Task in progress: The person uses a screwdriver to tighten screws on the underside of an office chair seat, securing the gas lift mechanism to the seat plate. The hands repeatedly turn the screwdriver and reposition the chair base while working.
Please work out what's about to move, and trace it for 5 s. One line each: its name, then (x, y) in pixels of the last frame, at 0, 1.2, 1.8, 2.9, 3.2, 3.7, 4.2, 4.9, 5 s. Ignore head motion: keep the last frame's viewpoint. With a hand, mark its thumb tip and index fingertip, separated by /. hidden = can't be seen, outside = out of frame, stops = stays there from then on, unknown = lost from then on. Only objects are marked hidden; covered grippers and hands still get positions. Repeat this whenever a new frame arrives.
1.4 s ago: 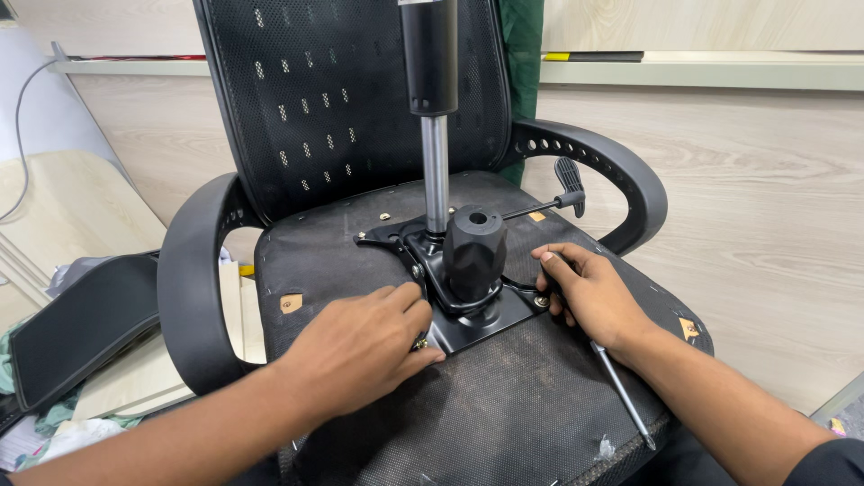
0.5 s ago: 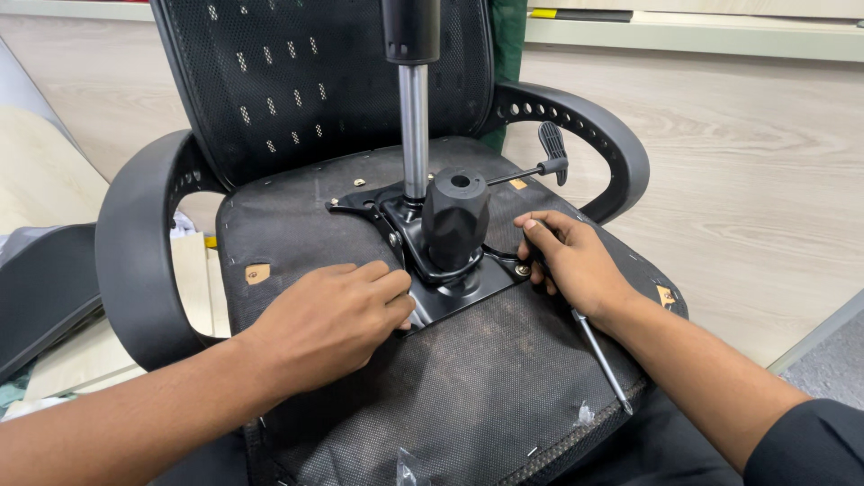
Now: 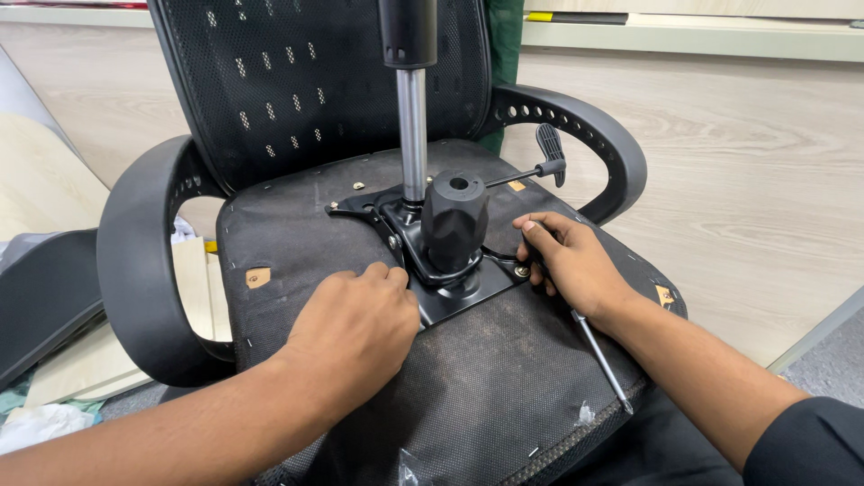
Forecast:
left hand: (392, 322)/(385, 321) (380, 326)/(385, 311) (405, 327)/(386, 319) (406, 311)/(380, 329) (410, 313)/(384, 321) (390, 316)/(377, 315) (411, 311)/(379, 324) (408, 325)/(381, 325) (407, 324)/(379, 324)

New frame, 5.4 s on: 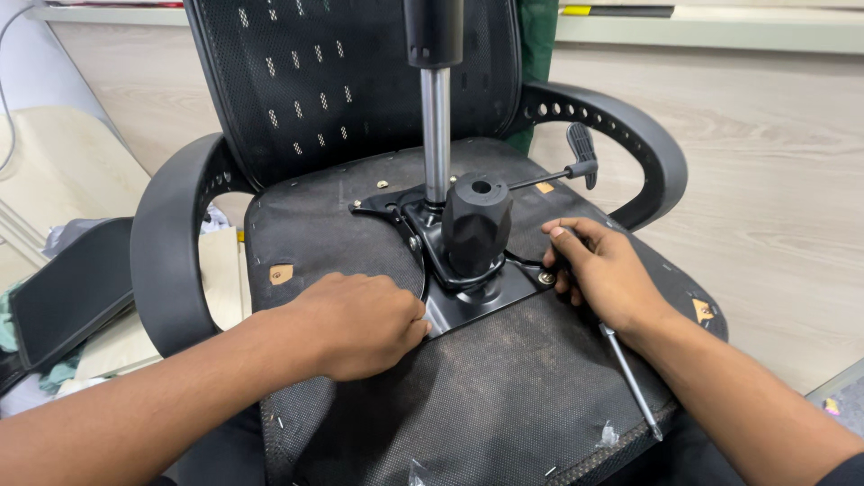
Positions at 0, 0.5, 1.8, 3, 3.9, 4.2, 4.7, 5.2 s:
black-handled screwdriver: (603, 327) (603, 328) (605, 328) (609, 308) (461, 242) (420, 219) (396, 217) (391, 224)
left hand: (423, 324)/(393, 341) (426, 319)/(400, 350) (420, 327)/(420, 320) (428, 328)/(413, 318) (424, 333)/(418, 324) (427, 330)/(418, 324) (432, 326)/(414, 313) (426, 317)/(415, 307)
right hand: (555, 232)/(540, 232) (557, 232)/(542, 232) (561, 236)/(544, 233) (584, 224)/(557, 201) (436, 225)/(410, 129) (397, 200)/(384, 94) (366, 197)/(351, 81) (354, 209)/(337, 93)

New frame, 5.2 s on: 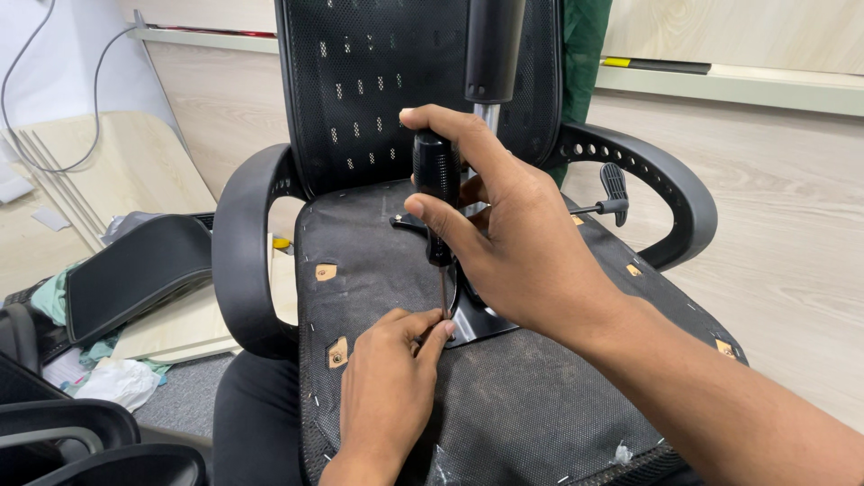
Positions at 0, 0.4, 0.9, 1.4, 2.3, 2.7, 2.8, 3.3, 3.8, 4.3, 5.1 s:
black-handled screwdriver: (439, 227) (437, 221) (415, 222) (423, 214) (397, 222) (403, 211) (400, 211) (404, 212) (394, 218) (408, 218) (409, 219)
left hand: (453, 321)/(442, 312) (455, 324)/(442, 312) (464, 330)/(452, 313) (465, 327)/(445, 321) (465, 323)/(433, 329) (468, 318)/(431, 336) (469, 316)/(431, 335) (459, 339)/(448, 325) (457, 331)/(447, 328) (466, 333)/(440, 332) (454, 339)/(442, 328)
right hand: (408, 211)/(409, 115) (410, 215)/(407, 108) (391, 225)/(368, 140) (383, 208)/(365, 134) (361, 182)/(328, 155) (359, 162)/(337, 130) (361, 157)/(328, 133) (372, 171)/(337, 123) (328, 162)/(328, 151) (361, 150)/(341, 143) (363, 159)/(327, 117)

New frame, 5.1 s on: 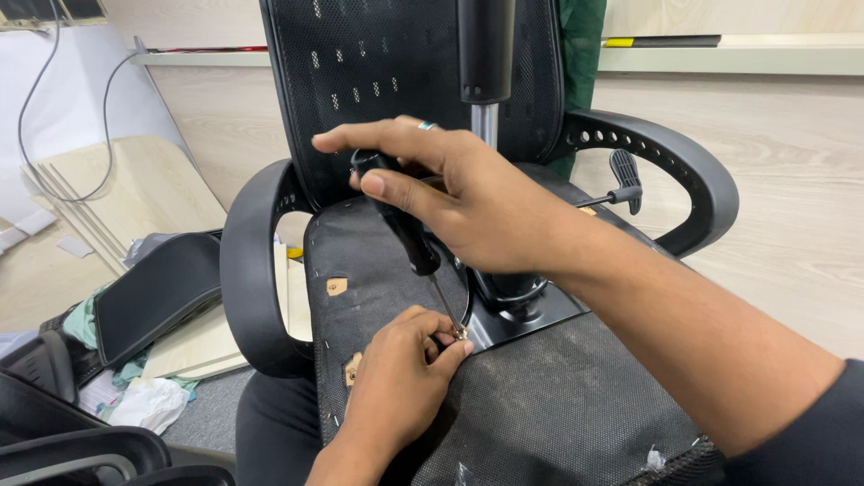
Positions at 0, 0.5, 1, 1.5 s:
black-handled screwdriver: (409, 240) (404, 247) (416, 243) (432, 235)
right hand: (357, 186)/(318, 146) (349, 194)/(306, 150) (373, 189)/(340, 150) (397, 168)/(361, 134)

